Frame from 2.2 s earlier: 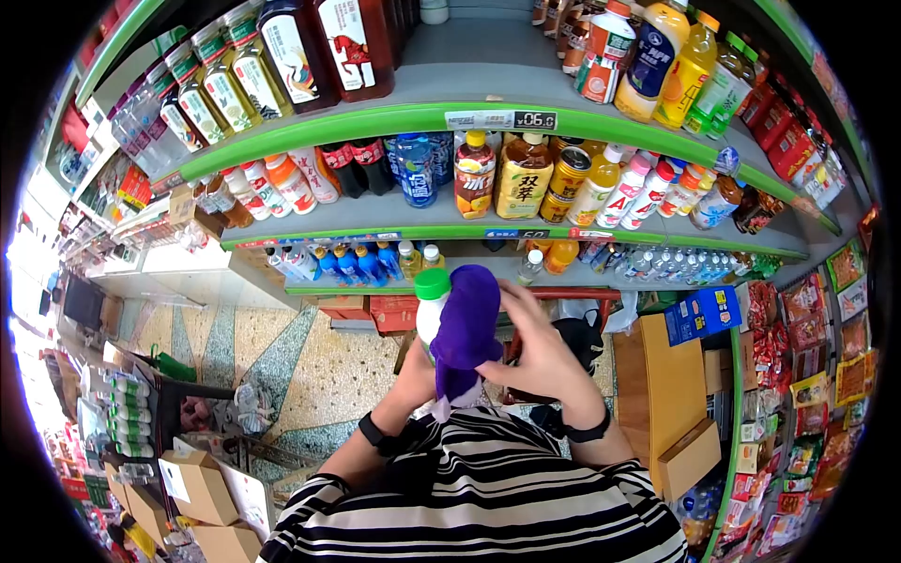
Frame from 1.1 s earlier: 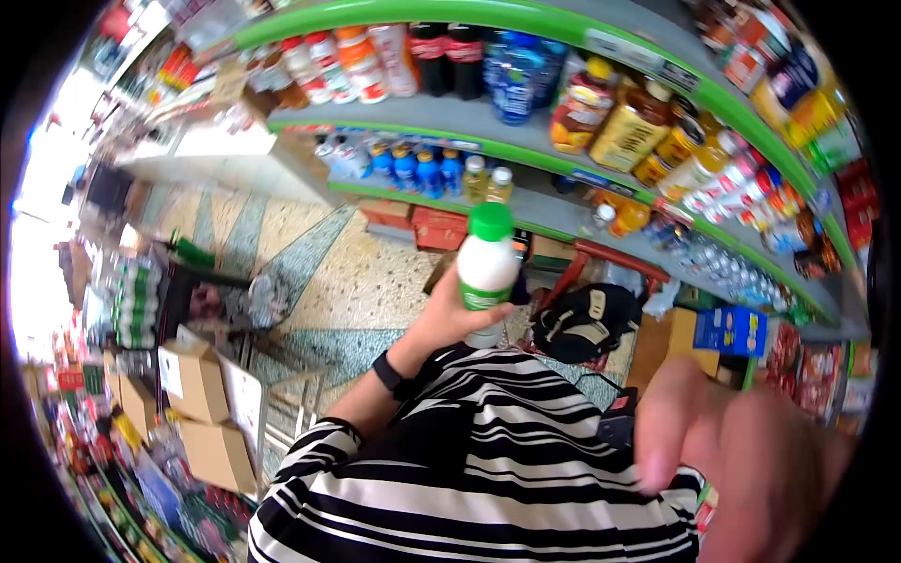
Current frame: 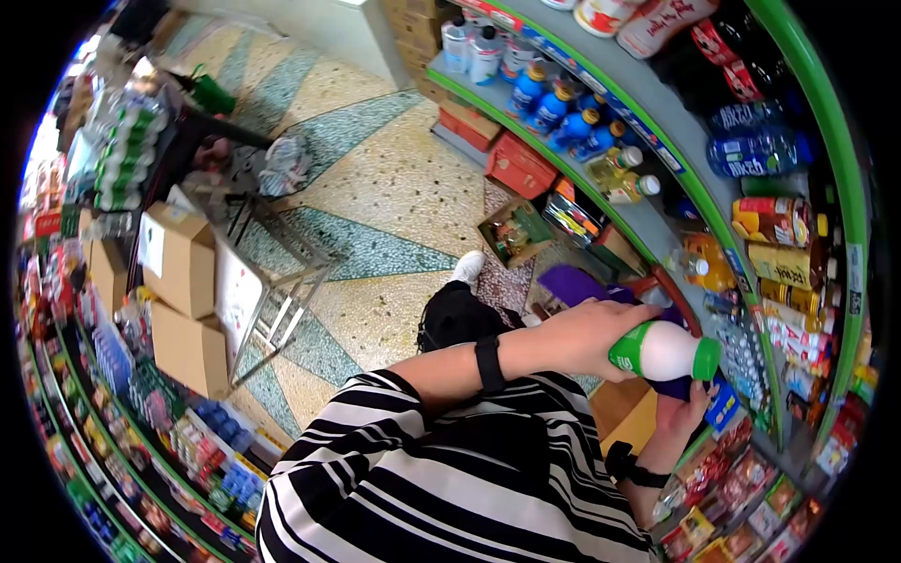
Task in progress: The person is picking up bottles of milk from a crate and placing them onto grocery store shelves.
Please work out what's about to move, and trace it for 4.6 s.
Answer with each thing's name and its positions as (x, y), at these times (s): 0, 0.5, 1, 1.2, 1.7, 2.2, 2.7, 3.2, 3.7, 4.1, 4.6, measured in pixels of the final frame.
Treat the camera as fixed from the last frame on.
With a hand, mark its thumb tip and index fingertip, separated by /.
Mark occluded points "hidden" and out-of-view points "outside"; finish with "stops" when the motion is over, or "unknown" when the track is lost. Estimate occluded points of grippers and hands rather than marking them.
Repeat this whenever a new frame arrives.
white milk bottle with green cap: (659, 352) (669, 363) (632, 451) (638, 477) (632, 499) (625, 519) (611, 525) (619, 507) (649, 501) (620, 545) (636, 495)
purple cloth: (591, 291) (638, 398) (633, 494) (646, 525) (647, 531) (643, 540) (643, 538) (650, 542) (644, 534) (658, 542) (649, 525)
left hand: (629, 376)/(655, 315) (651, 392)/(659, 348) (630, 461)/(644, 436) (605, 496)/(636, 487) (591, 514)/(628, 485) (585, 545)/(618, 521) (586, 546)/(617, 522) (588, 530)/(617, 501) (599, 529)/(637, 500) outside/(590, 547) (601, 514)/(624, 488)
right hand: (697, 386)/(705, 345) (621, 407)/(630, 398) (615, 497)/(665, 473) (638, 526)/(677, 508) (645, 536)/(677, 517) (640, 544)/(665, 524) (643, 543)/(666, 518) (652, 544)/(674, 529) (644, 535)/(670, 517) (666, 540)/(679, 524) (651, 523)/(672, 512)

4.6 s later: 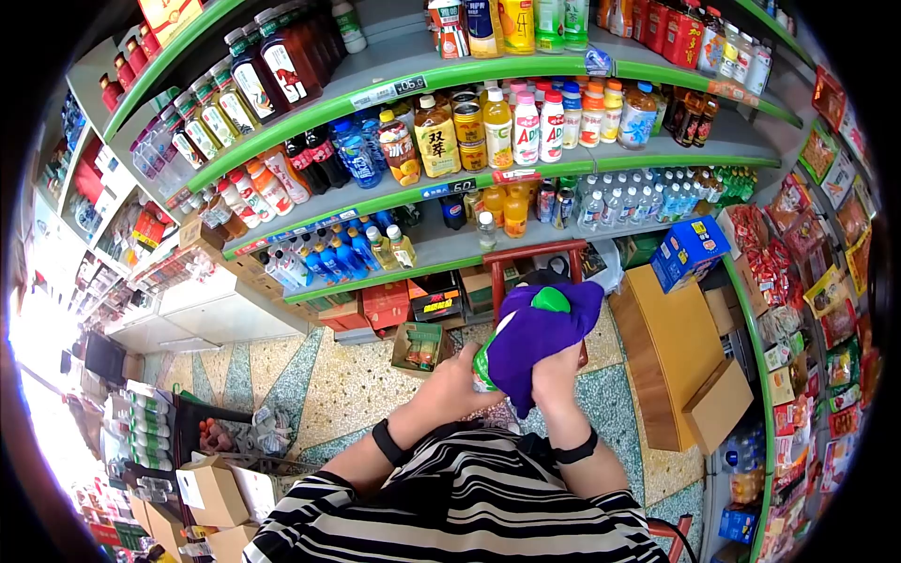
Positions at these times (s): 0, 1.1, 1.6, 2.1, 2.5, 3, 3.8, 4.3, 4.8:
white milk bottle with green cap: (507, 345) (521, 334) (530, 335) (511, 334) (491, 313) (477, 358) (416, 309) (478, 325) (486, 345)
purple cloth: (535, 338) (550, 348) (572, 323) (544, 335) (509, 356) (513, 380) (483, 357) (505, 355) (515, 336)
left hand: (501, 392)/(481, 352) (517, 385)/(523, 371) (501, 372)/(504, 366) (476, 344)/(492, 346) (478, 320)/(459, 294) (479, 315)/(475, 304) (363, 290)/(364, 283) (483, 362)/(471, 330) (490, 388)/(486, 368)
right hand: (517, 331)/(539, 301) (525, 327)/(534, 312) (549, 304)/(555, 286) (517, 319)/(521, 303) (478, 348)/(492, 317) (491, 352)/(475, 335) (462, 323)/(461, 305) (510, 318)/(481, 308) (513, 302)/(483, 304)

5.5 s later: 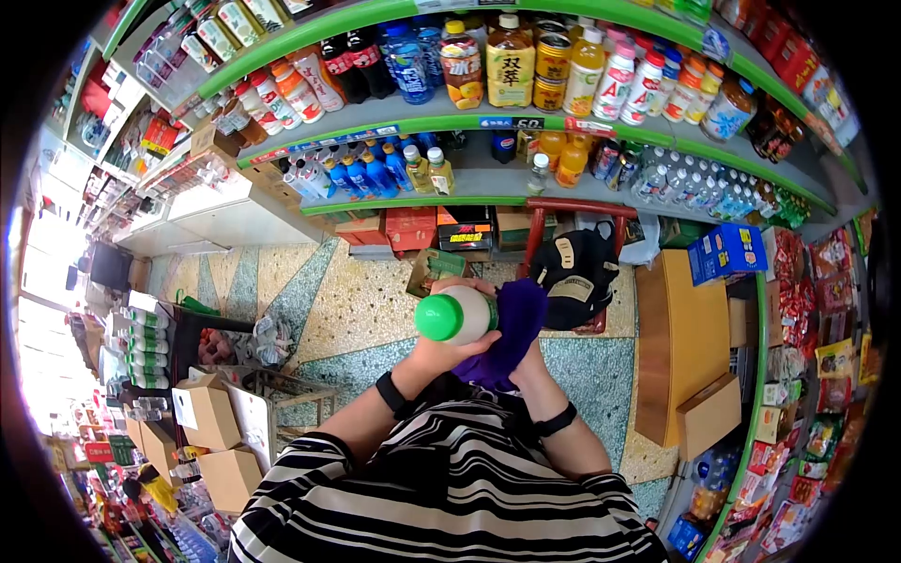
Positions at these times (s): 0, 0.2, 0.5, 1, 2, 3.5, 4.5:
white milk bottle with green cap: (459, 314) (434, 281) (409, 224) (349, 194) (347, 180) (383, 194) (388, 163)
purple cloth: (510, 332) (485, 305) (433, 270) (385, 219) (365, 171) (457, 210) (401, 236)
left hand: (501, 337)/(474, 283) (460, 306)/(434, 259) (400, 238)/(396, 212) (355, 224)/(344, 189) (344, 211)/(349, 176) (361, 214)/(401, 208) (367, 183)/(411, 174)
right hand: (515, 301)/(501, 290) (452, 299)/(455, 274) (414, 262)/(424, 248) (372, 197)/(382, 184) (351, 158)/(364, 141) (458, 200)/(453, 181) (358, 189)/(368, 117)

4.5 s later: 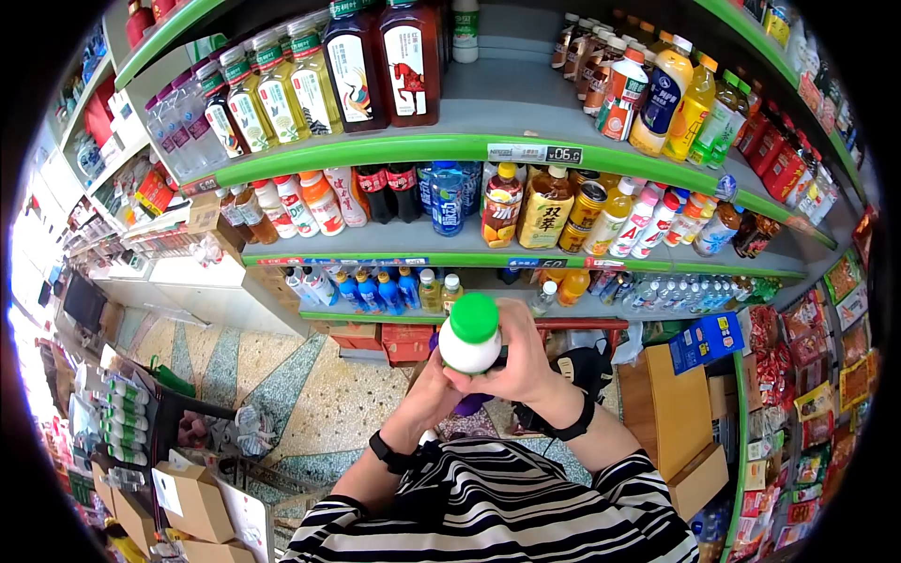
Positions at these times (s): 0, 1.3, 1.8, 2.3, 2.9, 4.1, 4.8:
white milk bottle with green cap: (470, 342) (489, 79) (485, 35) (470, 28) (466, 32) (463, 30) hidden
purple cloth: (472, 403) (383, 363) (393, 347) (406, 255) (398, 260) (415, 301) (376, 340)
left hand: (446, 359)/(468, 334) (384, 351)/(384, 343) (387, 337)/(386, 329) (390, 260)/(386, 243) (389, 263)/(383, 252) (411, 298)/(402, 291) (384, 336)/(379, 326)
right hand: (452, 375)/(473, 311) (455, 108)/(519, 42) (467, 43)/(490, 11) (458, 34)/(466, 9) (454, 33)/(460, 23) (455, 39)/(456, 37) (489, 27)/(506, 9)

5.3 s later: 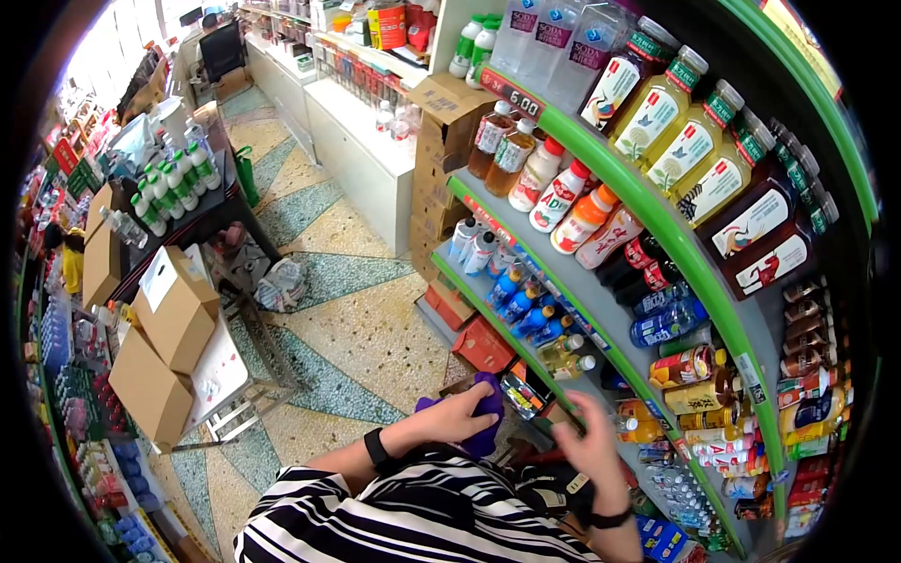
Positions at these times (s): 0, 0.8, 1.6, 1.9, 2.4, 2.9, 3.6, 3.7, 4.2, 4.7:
purple cloth: (476, 415) (463, 485) (321, 294) (340, 265) (422, 223) (426, 231) (425, 225) (428, 225) (436, 236) (442, 234)
white milk bottle with green cap: (481, 53) (481, 53) (481, 53) (481, 53) (481, 53) (481, 53) (486, 47) (486, 46) (475, 48) (426, 100)
left hand: (496, 419)/(493, 398) (474, 484)/(476, 466) (313, 279)/(323, 278) (340, 241)/(346, 242) (411, 125)/(412, 128) (480, 74)/(470, 64) (486, 73)/(470, 65) (487, 70)/(471, 63) (475, 72)/(465, 64) (421, 125)/(427, 118)
right hand: (556, 429)/(570, 396) (456, 495)/(477, 474) (321, 306)/(338, 300) (349, 272)/(365, 267) (414, 233)/(431, 233) (424, 231)/(439, 236) (427, 229)/(438, 234) (430, 229)/(441, 234) (443, 238)/(450, 249) (465, 230)/(461, 234)

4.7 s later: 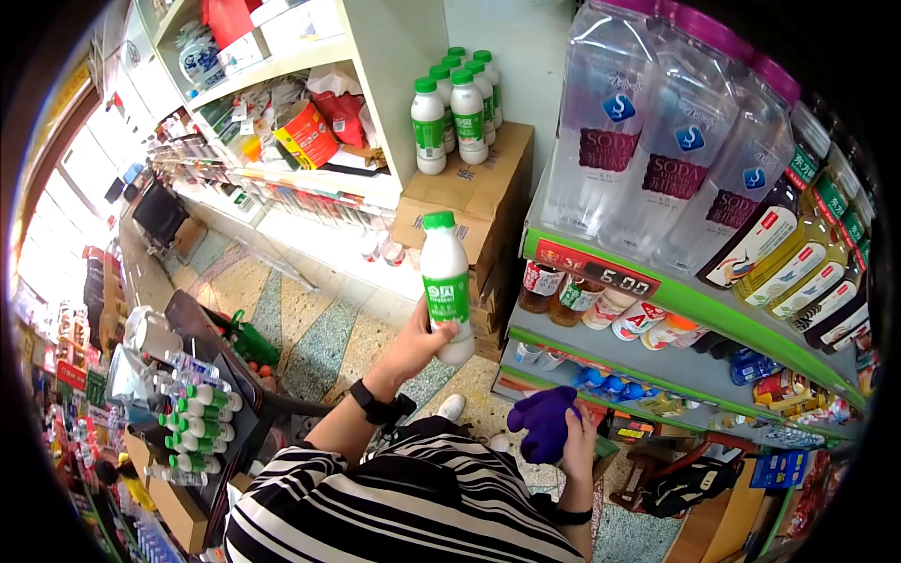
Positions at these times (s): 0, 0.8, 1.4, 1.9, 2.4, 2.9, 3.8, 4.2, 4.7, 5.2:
purple cloth: (543, 422) (480, 475) (563, 550) outside outside (749, 551) (801, 518) (779, 511) (789, 508) (782, 514)
white milk bottle with green cap: (446, 287) (493, 438) (610, 533) outside (737, 562) (747, 539) (766, 510) (792, 483) (784, 492) (796, 485)
left hand: (460, 324)/(451, 290) (475, 486)/(475, 455) (557, 562)/(580, 522) outside outside/(714, 555) (713, 554)/(723, 539) (740, 525)/(744, 505) (762, 505)/(774, 481) (752, 511)/(765, 491) (764, 507)/(776, 482)
right hand: (568, 410)/(561, 407) (477, 470)/(554, 448) (561, 551)/(606, 507) outside/(742, 559) outside/(741, 546) (769, 540)/(773, 506) unknown

